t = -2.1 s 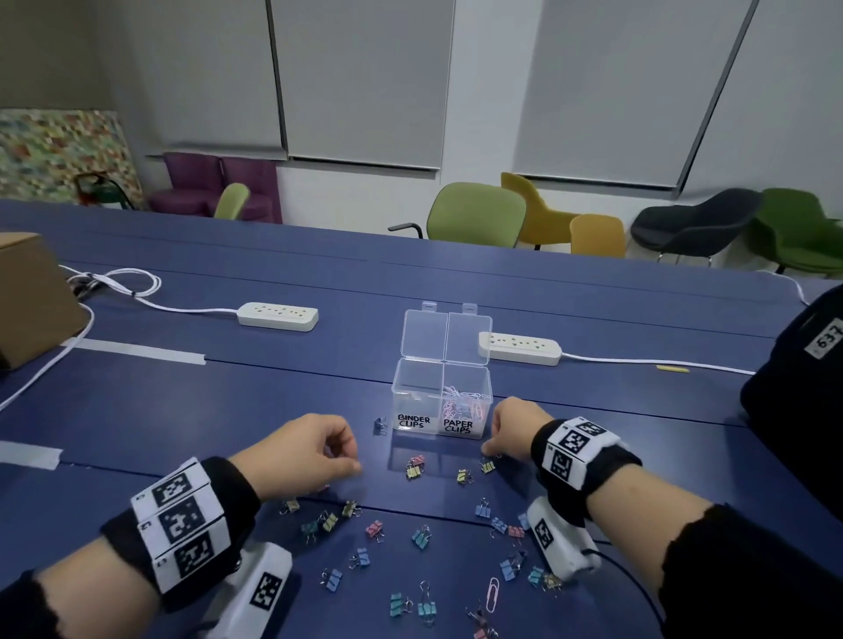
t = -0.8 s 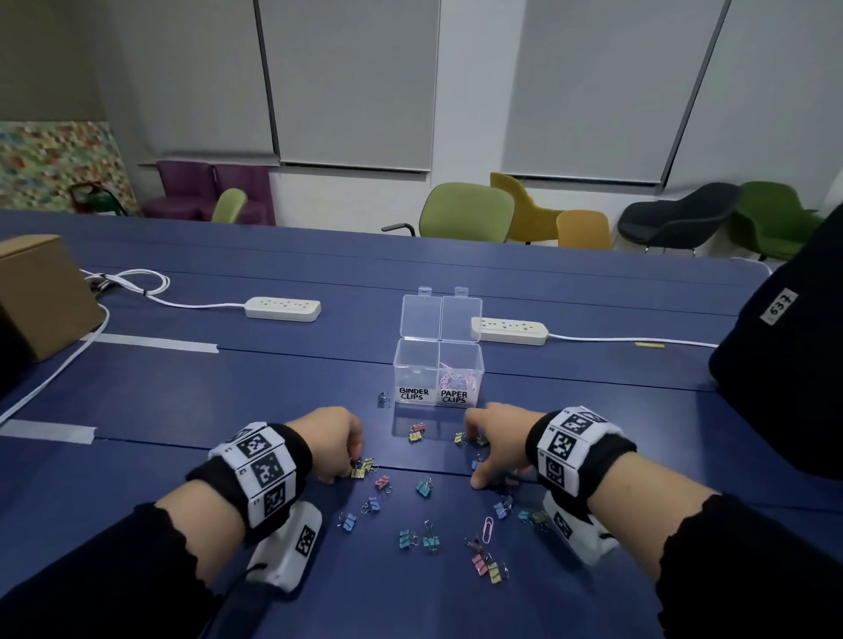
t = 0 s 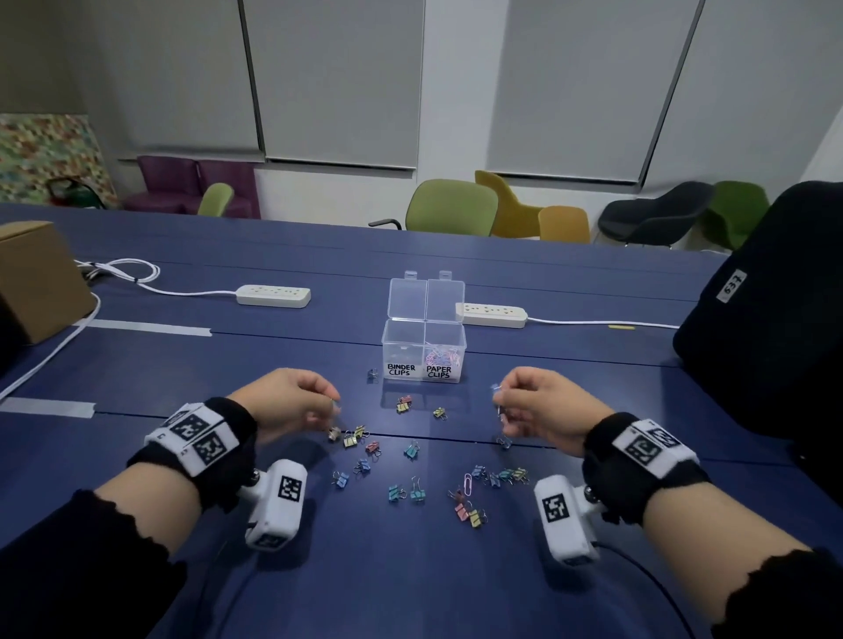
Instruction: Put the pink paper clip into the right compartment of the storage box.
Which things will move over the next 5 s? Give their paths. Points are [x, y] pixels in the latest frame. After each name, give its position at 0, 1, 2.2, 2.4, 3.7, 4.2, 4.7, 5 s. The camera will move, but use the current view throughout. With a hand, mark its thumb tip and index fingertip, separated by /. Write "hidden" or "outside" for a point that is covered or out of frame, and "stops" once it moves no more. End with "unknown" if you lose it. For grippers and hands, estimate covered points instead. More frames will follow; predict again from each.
yellow binder clip: [514, 391] [514, 391] [514, 391] [514, 391] hidden [534, 420] hidden hidden
left hand: [330, 417]/[333, 405] [324, 382]/[312, 403] [352, 376]/[360, 390] [372, 364]/[355, 376] [371, 381]/[373, 388] [347, 387]/[344, 378] [378, 441]/[340, 419] [364, 448]/[346, 425]
right hand: [492, 399]/[507, 397] [491, 416]/[488, 430] [516, 379]/[508, 384] [528, 382]/[523, 378] [509, 433]/[520, 442] [531, 417]/[525, 418] [510, 425]/[524, 435] [487, 447]/[511, 428]

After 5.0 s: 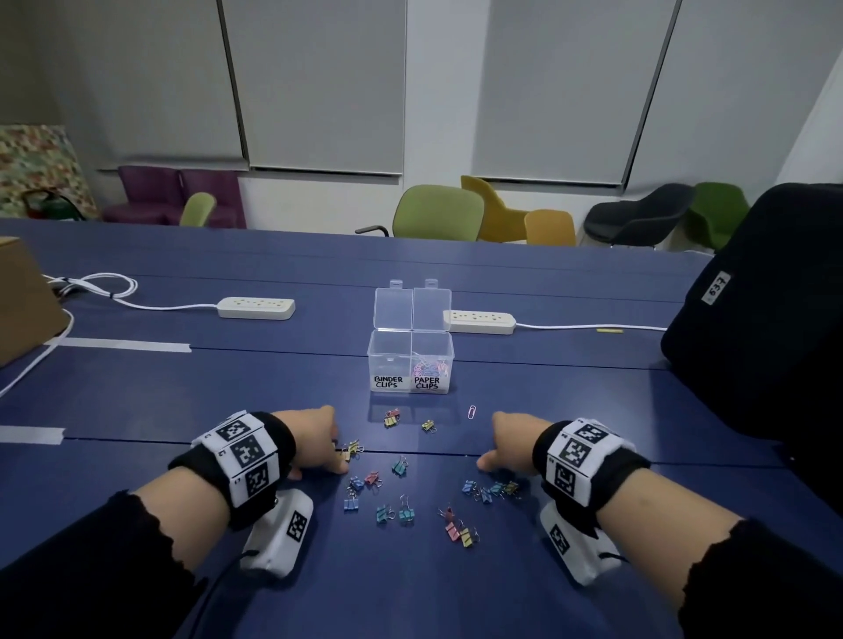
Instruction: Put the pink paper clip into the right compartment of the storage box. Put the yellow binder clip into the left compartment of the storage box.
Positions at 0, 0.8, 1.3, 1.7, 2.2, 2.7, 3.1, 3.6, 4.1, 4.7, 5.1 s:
left hand: [350, 466]/[331, 443] [315, 415]/[311, 412] [366, 306]/[373, 313] [382, 288]/[398, 306] [356, 353]/[357, 359] [347, 464]/[357, 425] [371, 461]/[380, 433] [357, 455]/[372, 451] [336, 447]/[339, 441] [367, 408]/[353, 419] [381, 472]/[336, 461]
right hand: [477, 459]/[502, 439] [499, 472]/[503, 470] [471, 434]/[491, 441] [466, 434]/[485, 439] [388, 313]/[396, 316] [424, 356]/[416, 364] [393, 435]/[387, 412] [459, 457]/[461, 448] [506, 465]/[507, 460] [502, 459]/[495, 454] [508, 460]/[507, 462]

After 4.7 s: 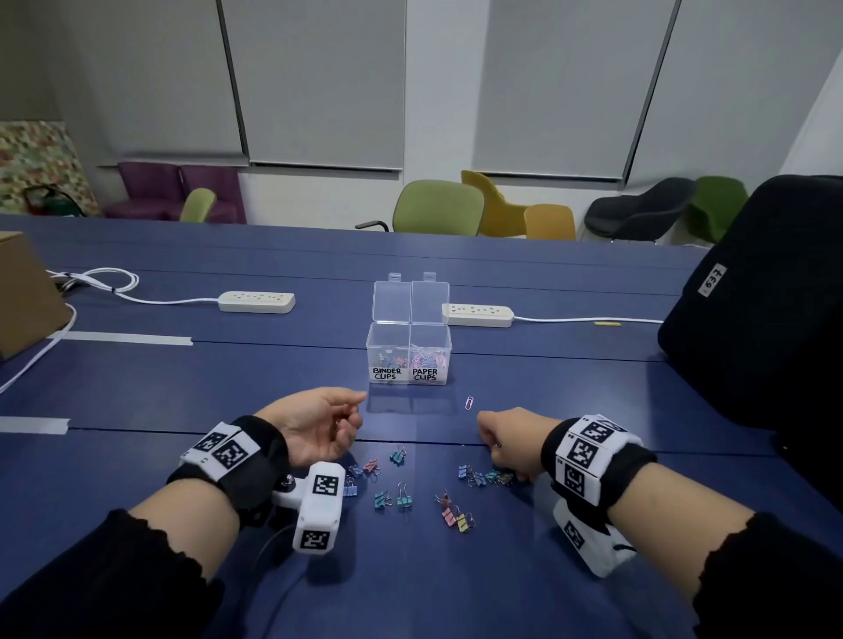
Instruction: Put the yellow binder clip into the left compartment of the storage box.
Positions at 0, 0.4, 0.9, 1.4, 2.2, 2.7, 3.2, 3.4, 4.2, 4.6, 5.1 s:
blue binder clip: [350, 490] [350, 490] hidden hidden hidden [334, 422] hidden hidden hidden hidden hidden
left hand: [366, 399]/[352, 409] [379, 461]/[336, 450] [365, 505]/[348, 458] [370, 491]/[352, 461] [339, 445]/[340, 450] [341, 410]/[350, 421] [357, 411]/[353, 431] [355, 425]/[362, 440] [398, 551]/[395, 589] [390, 544]/[384, 580] [377, 546]/[373, 578]
right hand: [499, 448]/[492, 443] [505, 449]/[504, 451] [520, 409]/[519, 423] [486, 492]/[511, 467] [493, 470]/[502, 465] [532, 442]/[525, 450] [522, 458]/[512, 475] [512, 457]/[497, 477] outside unknown

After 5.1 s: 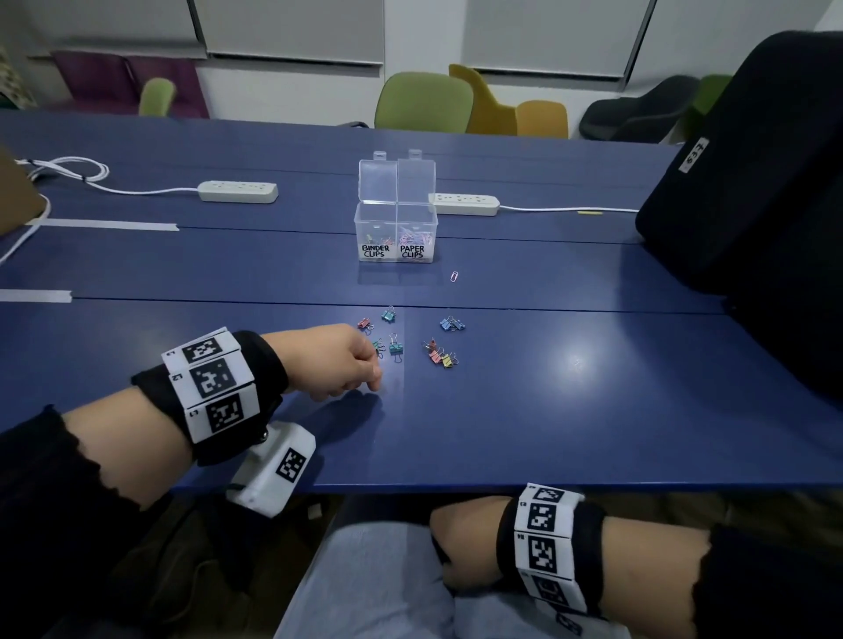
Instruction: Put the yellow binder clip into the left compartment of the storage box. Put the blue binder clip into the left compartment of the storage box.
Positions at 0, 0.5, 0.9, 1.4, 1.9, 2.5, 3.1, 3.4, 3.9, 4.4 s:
left hand: [375, 373]/[373, 393] [386, 336]/[380, 354] [399, 354]/[370, 333] [396, 346]/[384, 342] [371, 274]/[370, 276] [366, 149]/[384, 167] [358, 197]/[359, 203] [392, 352]/[383, 308] [401, 331]/[402, 325] [364, 314]/[371, 312]
right hand: [449, 567]/[464, 552] [440, 371]/[449, 379] [468, 327]/[445, 341] [440, 366]/[454, 344] [451, 347]/[459, 341] [408, 168]/[401, 164] [417, 179]/[410, 181] [457, 371]/[459, 321] [422, 335]/[410, 331] [437, 338]/[423, 327]

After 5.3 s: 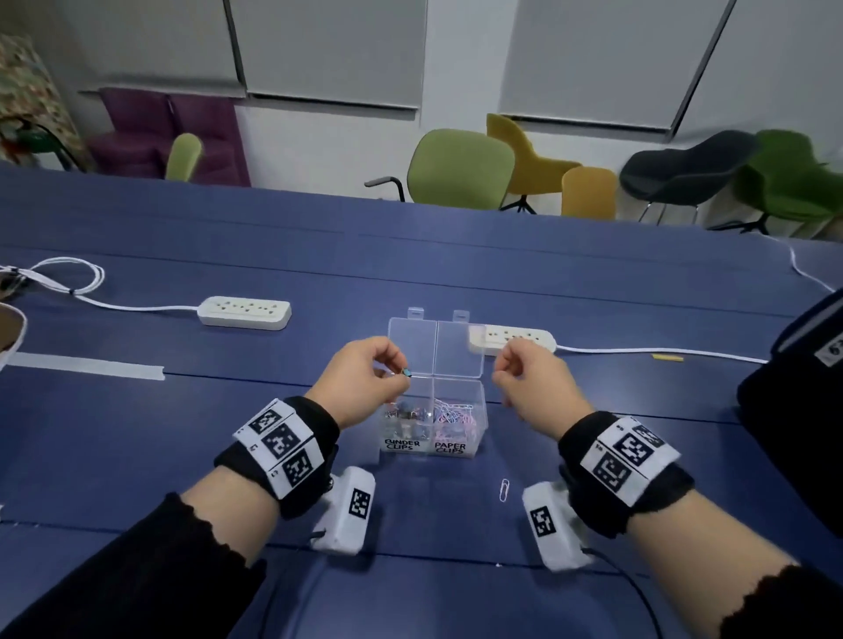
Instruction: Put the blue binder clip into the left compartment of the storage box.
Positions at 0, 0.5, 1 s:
left hand: [404, 379]/[402, 373] [421, 397]/[414, 389] [386, 408]/[388, 409]
right hand: [503, 372]/[499, 375] [518, 478]/[509, 477] [532, 482]/[520, 470]

